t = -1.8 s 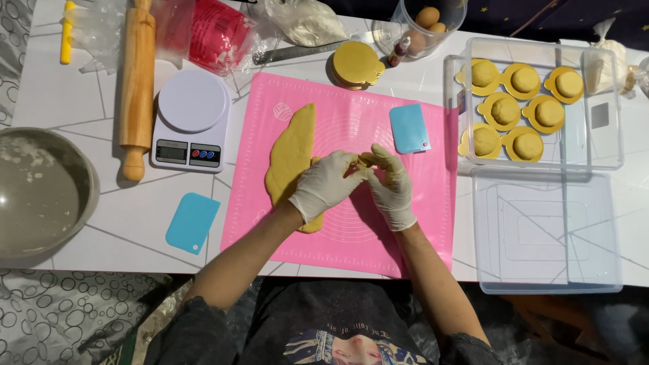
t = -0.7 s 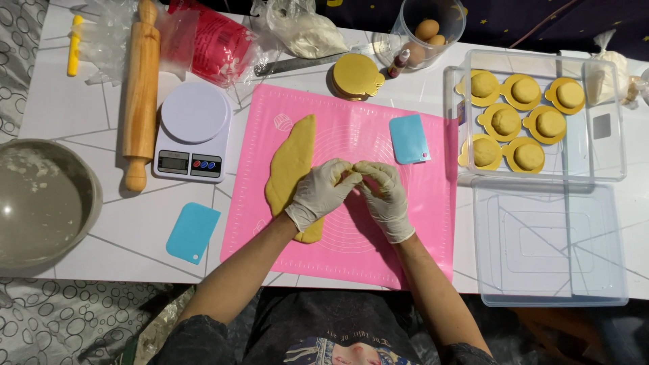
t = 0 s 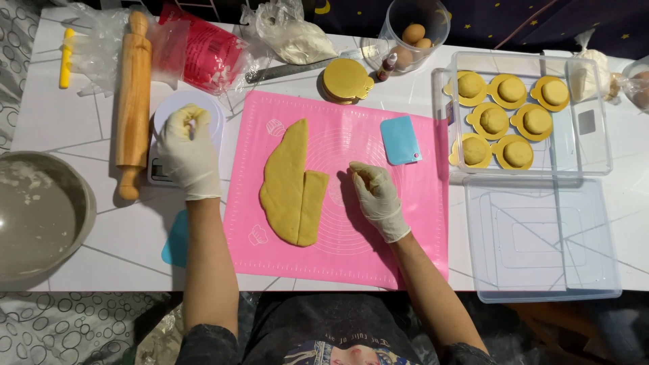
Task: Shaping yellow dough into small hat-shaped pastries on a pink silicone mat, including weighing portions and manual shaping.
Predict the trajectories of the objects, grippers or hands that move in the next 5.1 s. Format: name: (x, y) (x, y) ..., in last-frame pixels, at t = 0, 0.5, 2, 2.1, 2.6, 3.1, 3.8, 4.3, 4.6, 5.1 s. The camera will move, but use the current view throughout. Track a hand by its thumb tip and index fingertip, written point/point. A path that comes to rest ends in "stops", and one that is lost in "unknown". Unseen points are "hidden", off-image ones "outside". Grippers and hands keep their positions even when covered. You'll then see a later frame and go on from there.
small yellow dough lump: (190, 124) (178, 110) (175, 123) stops
long yellow dough strip: (311, 208) (311, 208) (311, 208) (311, 208) (304, 216) (356, 216) (397, 217) (449, 178) (395, 170) (370, 169)
left hand: (206, 115)/(200, 111) (186, 106)/(183, 103) (326, 202)/(318, 174) (327, 203)/(320, 175) (326, 195)/(319, 182) (324, 221)/(313, 210) (365, 231)/(371, 218) (383, 159)/(381, 148) (343, 155)/(333, 150) (349, 175)/(348, 148)
right hand: (347, 175)/(347, 168) (347, 173)/(346, 166) (381, 182)/(380, 169) (388, 185)/(385, 173) (387, 189)/(384, 179) (384, 193)/(382, 185) (384, 194)/(383, 184) (406, 186)/(407, 172) (421, 184)/(425, 172) (409, 158)/(420, 144)

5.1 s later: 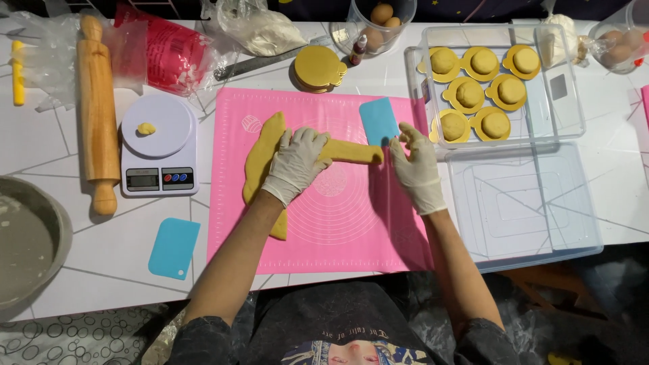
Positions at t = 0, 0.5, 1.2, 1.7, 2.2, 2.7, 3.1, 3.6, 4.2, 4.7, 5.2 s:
long yellow dough strip: (343, 151) (335, 152) (351, 146) (329, 147) (329, 147) (329, 147) (329, 147) (329, 147) (322, 146) (363, 150) (346, 149)
short rectangular yellow dough piece: hidden hidden hidden (307, 143) (304, 141) (233, 131) (172, 122) stops
blue plastic dough scraper: (379, 121) (385, 105) (334, 149) (323, 109) (400, 107) (393, 111) (395, 111) (394, 112) (346, 140) (339, 149) (353, 108)
left hand: (332, 164)/(328, 137) (323, 164)/(314, 141) (325, 156)/(317, 140) (317, 159)/(313, 138) (313, 147)/(306, 137) (173, 111)/(153, 92) (313, 147)/(307, 122) (308, 145)/(305, 123) (330, 145)/(325, 139) (331, 146)/(326, 138) (327, 144)/(326, 131)
right hand: (389, 140)/(399, 124) (383, 110)/(395, 100) (335, 155)/(347, 120) (323, 113)/(341, 84) (400, 103)/(407, 101) (395, 103)/(406, 98) (396, 105)/(406, 100) (394, 106)/(405, 99) (341, 144)/(359, 107) (345, 153)/(347, 119) (355, 107)/(378, 80)

